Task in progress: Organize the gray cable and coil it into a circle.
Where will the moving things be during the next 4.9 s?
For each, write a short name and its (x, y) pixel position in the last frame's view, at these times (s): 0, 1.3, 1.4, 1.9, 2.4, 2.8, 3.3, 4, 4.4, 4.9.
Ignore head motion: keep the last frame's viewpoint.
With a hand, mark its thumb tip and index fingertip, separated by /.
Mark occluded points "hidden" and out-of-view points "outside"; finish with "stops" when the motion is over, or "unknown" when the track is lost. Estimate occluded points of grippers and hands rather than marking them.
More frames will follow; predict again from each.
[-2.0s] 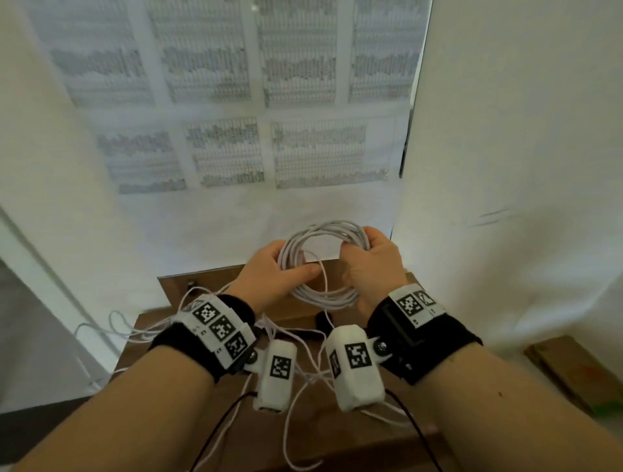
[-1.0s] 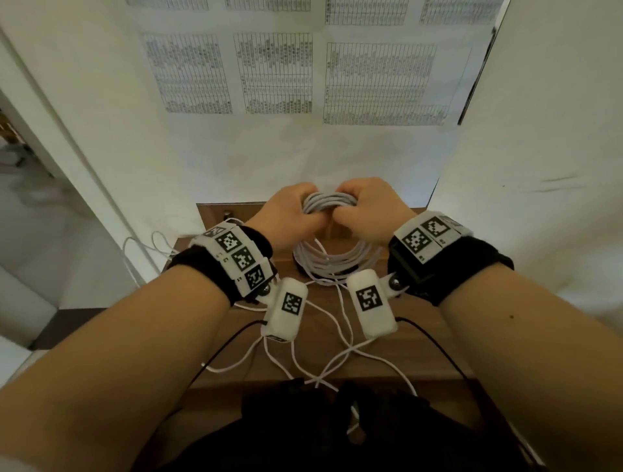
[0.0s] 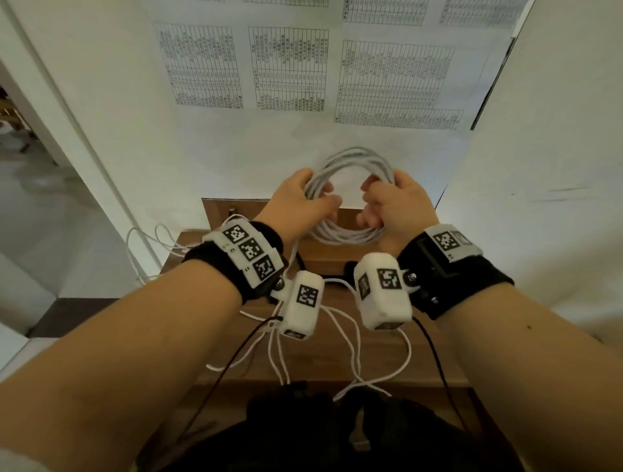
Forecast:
gray cable: (350, 160) (359, 157) (358, 155) (345, 202) (345, 167) (341, 266) (342, 212) (359, 183) (400, 146) (421, 131)
left hand: (339, 197)/(330, 193) (339, 187)/(338, 200) (336, 179)/(333, 196) (335, 212)/(329, 205) (325, 183)/(322, 198) (333, 215)/(328, 214) (344, 220)/(347, 204) (333, 219)/(338, 238) (322, 267)/(332, 271) (332, 260)/(344, 265)
right hand: (365, 195)/(368, 191) (373, 199)/(386, 196) (369, 202)/(380, 197) (346, 225)/(353, 224) (344, 212)/(353, 202) (325, 205)/(339, 224) (335, 236)/(351, 255) (378, 171)/(377, 194) (432, 129)/(425, 154) (442, 113)/(422, 146)

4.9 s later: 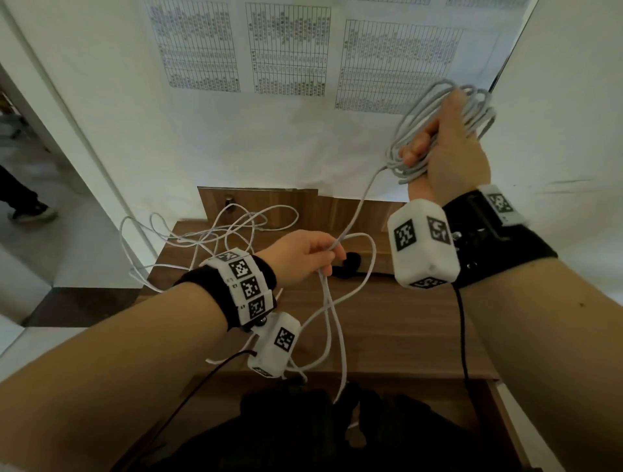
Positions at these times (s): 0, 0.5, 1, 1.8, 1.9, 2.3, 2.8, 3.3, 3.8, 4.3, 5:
gray cable: (428, 117) (379, 177) (356, 224) (369, 153) (368, 153) (407, 136) (401, 145) (332, 235) (363, 187) (428, 152) (362, 187)
left hand: (332, 253)/(344, 258) (357, 235)/(367, 241) (342, 221)/(338, 230) (314, 227)/(321, 241) (321, 236)/(332, 243) (340, 269)/(349, 256) (360, 236)/(373, 235) (324, 200)/(319, 203) (319, 235)/(329, 242) (323, 256)/(330, 270) (369, 232)/(367, 244)
right hand: (452, 97)/(430, 133) (350, 186)/(373, 226) (341, 244)/(372, 257) (424, 120)/(423, 156) (425, 119)/(423, 154) (453, 106)/(427, 142) (358, 161)/(371, 191) (331, 223)/(360, 243) (391, 159)/(397, 189) (474, 123)/(471, 156) (347, 191)/(356, 222)

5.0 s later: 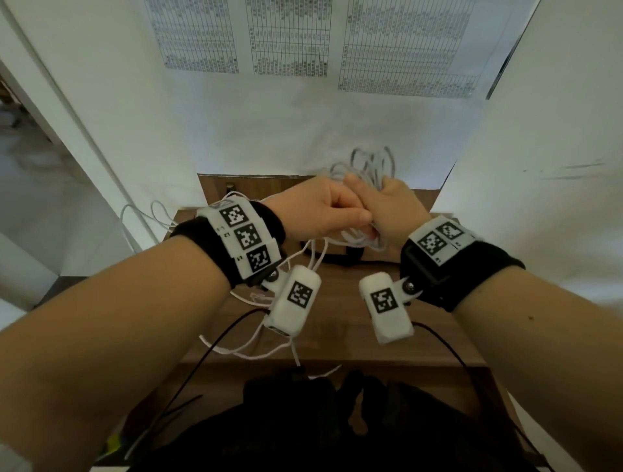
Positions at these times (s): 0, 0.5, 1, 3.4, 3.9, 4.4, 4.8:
gray cable: (365, 170) (337, 250) (337, 240) hidden (495, 72) (421, 105) (378, 126)
left hand: (372, 216)/(370, 228) (357, 208)/(339, 199) (354, 187)/(331, 193) unknown
right hand: (349, 175)/(358, 207) (330, 227)/(354, 233) (350, 205)/(371, 229) unknown

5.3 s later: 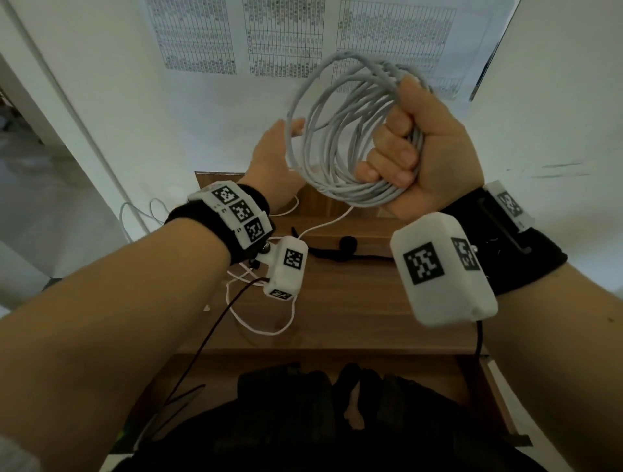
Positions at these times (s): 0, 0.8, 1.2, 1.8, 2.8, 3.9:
gray cable: (350, 126) (414, 123) (458, 143) (367, 190) (336, 248) (330, 249)
left hand: (320, 163)/(301, 124) (334, 257)/(342, 258) (351, 249)/(368, 241) (357, 232)/(354, 231) (307, 151)/(310, 169) (310, 194)/(315, 195)
right hand: (400, 84)/(402, 132) (462, 88)/(445, 129) (441, 110)/(408, 160) (350, 177)/(353, 230) (323, 225)/(353, 249) (329, 208)/(350, 234)

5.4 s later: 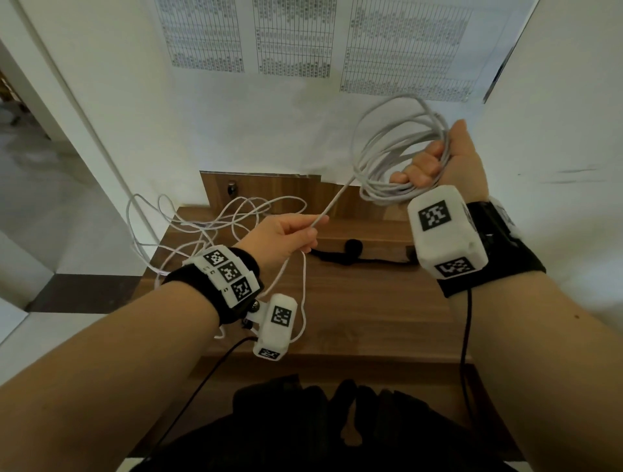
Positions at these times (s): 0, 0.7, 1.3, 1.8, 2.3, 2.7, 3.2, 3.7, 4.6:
gray cable: (397, 151) (443, 144) (370, 186) (323, 251) (327, 225) (324, 192) (334, 163) (335, 197) (337, 173)
left hand: (314, 231)/(327, 217) (340, 255)/(353, 256) (371, 228)/(371, 238) (344, 206)/(331, 205) (327, 181)/(340, 198) (328, 217)/(330, 201) (322, 192)/(316, 199) (331, 206)/(325, 209) (323, 189)/(320, 196)
right hand: (460, 123)/(438, 153) (503, 119)/(473, 153) (385, 151)/(370, 205) (325, 185)/(338, 239) (344, 192)/(358, 224) (353, 174)/(367, 209) (351, 170)/(363, 202) (338, 224)/(341, 196) (353, 201)/(364, 192)

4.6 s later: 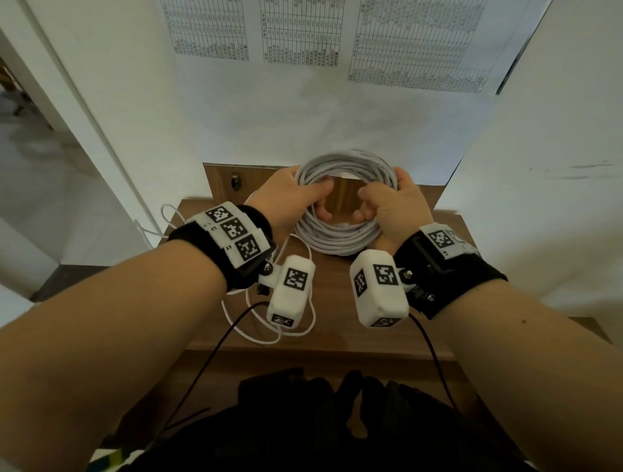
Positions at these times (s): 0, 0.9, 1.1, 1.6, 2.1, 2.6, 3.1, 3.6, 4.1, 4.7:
gray cable: (346, 166) (346, 190) (348, 175) (352, 147) (354, 135) (341, 236) (350, 164) (357, 142) (354, 167) (367, 217)
left hand: (331, 183)/(328, 190) (344, 198)/(343, 189) (343, 193)/(339, 175) (338, 206)/(332, 204) (329, 159)/(327, 157) (350, 193)/(347, 183) (332, 179)/(335, 163) (334, 180)/(331, 176) (340, 198)/(336, 206) (352, 222)/(350, 238)
right hand: (361, 195)/(373, 186) (349, 210)/(346, 207) (358, 195)/(355, 194) (372, 183)/(375, 182) (349, 198)/(353, 188) (347, 206)/(335, 184) (359, 192)/(360, 189) (370, 194)/(374, 189) (364, 215)/(369, 211) (374, 250)/(370, 249)

